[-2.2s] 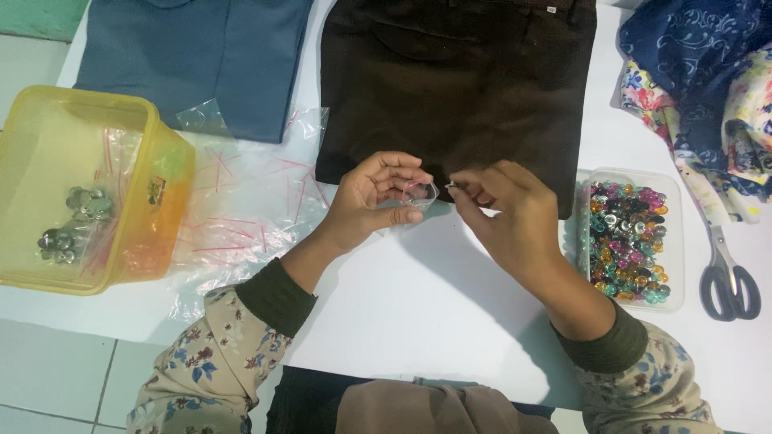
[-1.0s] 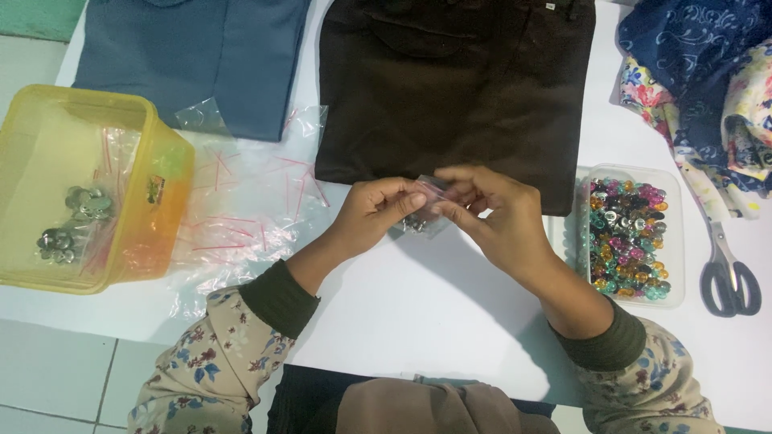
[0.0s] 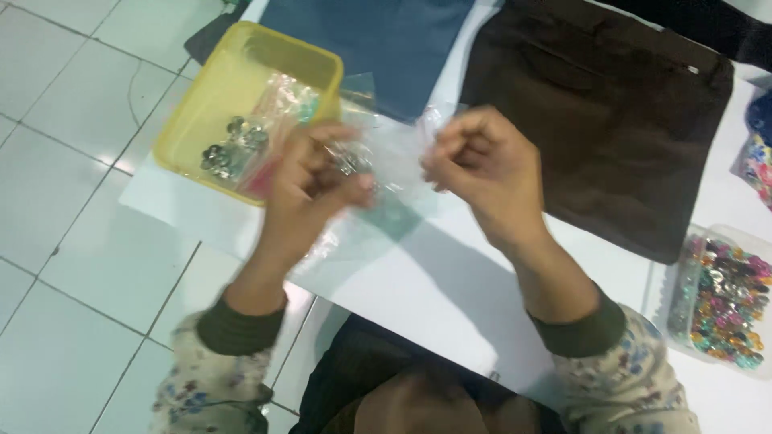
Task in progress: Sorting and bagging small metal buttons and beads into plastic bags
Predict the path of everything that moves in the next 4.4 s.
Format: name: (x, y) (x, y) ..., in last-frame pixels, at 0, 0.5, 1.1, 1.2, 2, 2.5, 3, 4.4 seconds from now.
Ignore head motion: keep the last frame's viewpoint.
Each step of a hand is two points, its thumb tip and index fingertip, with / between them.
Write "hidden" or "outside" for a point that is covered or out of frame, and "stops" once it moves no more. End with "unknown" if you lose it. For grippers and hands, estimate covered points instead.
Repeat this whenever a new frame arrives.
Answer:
small clear zip bag of metal buttons: (350, 163) (226, 107) (249, 138) (249, 134) (257, 131) stops
left hand: (372, 181)/(352, 132) (221, 112)/(226, 94) (212, 139)/(226, 149) (213, 136)/(226, 145) (527, 204)/(528, 212) (688, 265)/(702, 282) (694, 282)/(699, 290) (754, 280)/(759, 275)
right hand: (425, 160)/(441, 135) (291, 127)/(262, 132) (284, 135)/(276, 142) (285, 131)/(279, 135) (573, 240)/(570, 224) (771, 290)/(768, 271) (767, 307)/(763, 287) outside

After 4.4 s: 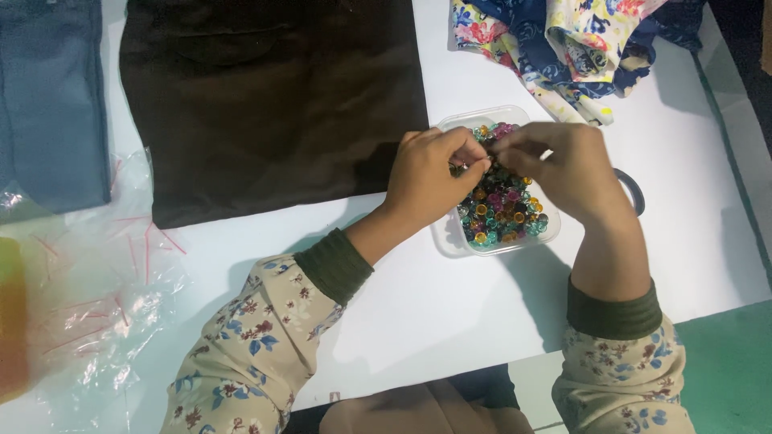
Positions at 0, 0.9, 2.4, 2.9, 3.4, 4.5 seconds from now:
dark round metal button: hidden (488, 161) (309, 226) stops
left hand: (484, 163)/(480, 158) (481, 172)/(472, 167) (283, 234)/(286, 219) (410, 213)/(415, 194) (467, 174)/(472, 160) (484, 169)/(482, 161)
right hand: (503, 154)/(498, 146) (501, 159)/(497, 153) (317, 230)/(315, 222) (445, 152)/(436, 141) (502, 144)/(497, 127) (502, 158)/(500, 145)

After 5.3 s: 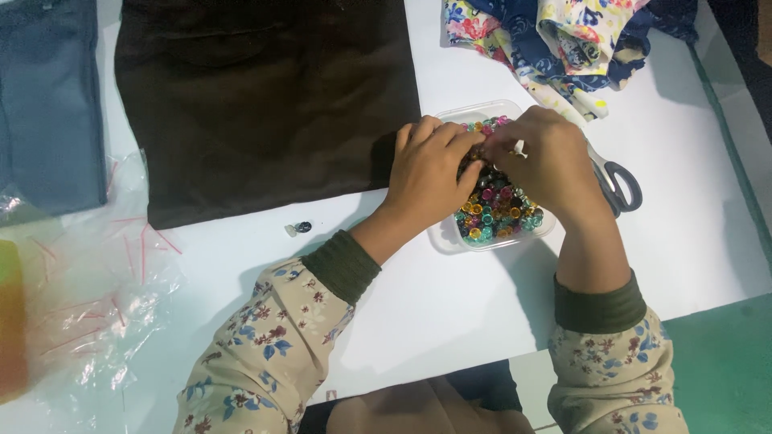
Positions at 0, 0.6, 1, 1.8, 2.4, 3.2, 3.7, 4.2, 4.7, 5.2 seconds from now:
dark round metal button: hidden hidden hidden (398, 187) (281, 240) (283, 235) (289, 237) (295, 240) stops
shiny round metal button: hidden hidden hidden (407, 189) (322, 236) (297, 234) (303, 231) (310, 228) stops
left hand: (476, 164)/(480, 142) (472, 158)/(473, 154) (471, 158)/(473, 152) (395, 192)/(401, 182) (277, 249)/(280, 244) (277, 240)/(273, 227) (363, 230)/(370, 212) (479, 143)/(484, 135) (476, 148)/(485, 138) (479, 154)/(485, 148)
right hand: (493, 151)/(488, 142) (497, 158)/(492, 141) (500, 153)/(491, 136) (406, 189)/(407, 195) (316, 243)/(311, 242) (297, 246)/(294, 249) (376, 193)/(369, 186) (518, 131)/(509, 121) (499, 152)/(493, 131) (501, 154)/(499, 140)

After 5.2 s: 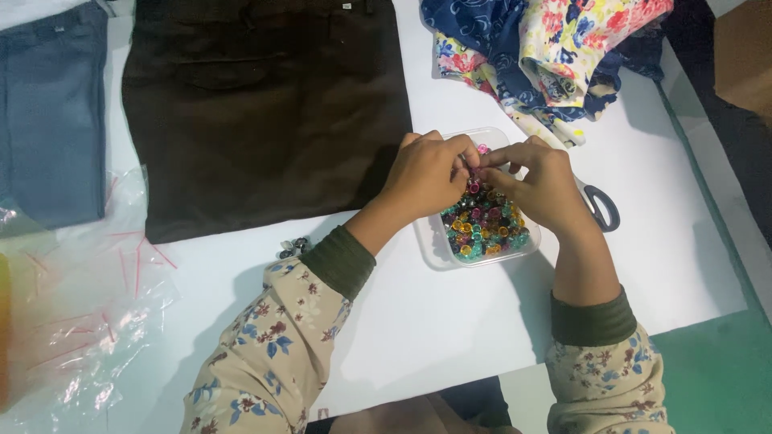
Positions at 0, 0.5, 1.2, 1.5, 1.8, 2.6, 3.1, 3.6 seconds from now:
left hand: (463, 174)/(468, 169) (466, 185)/(469, 170) (461, 178)/(468, 177) (469, 170)/(467, 170) (470, 169)/(464, 169) (456, 169)/(462, 165) (469, 168)/(467, 163) (474, 150)/(472, 139)
right hand: (482, 174)/(481, 162) (492, 169)/(483, 156) (490, 183)/(488, 168) (484, 165)/(488, 158) (486, 172)/(485, 159) (481, 182)/(477, 169) (482, 156)/(480, 152) (483, 151)/(480, 144)

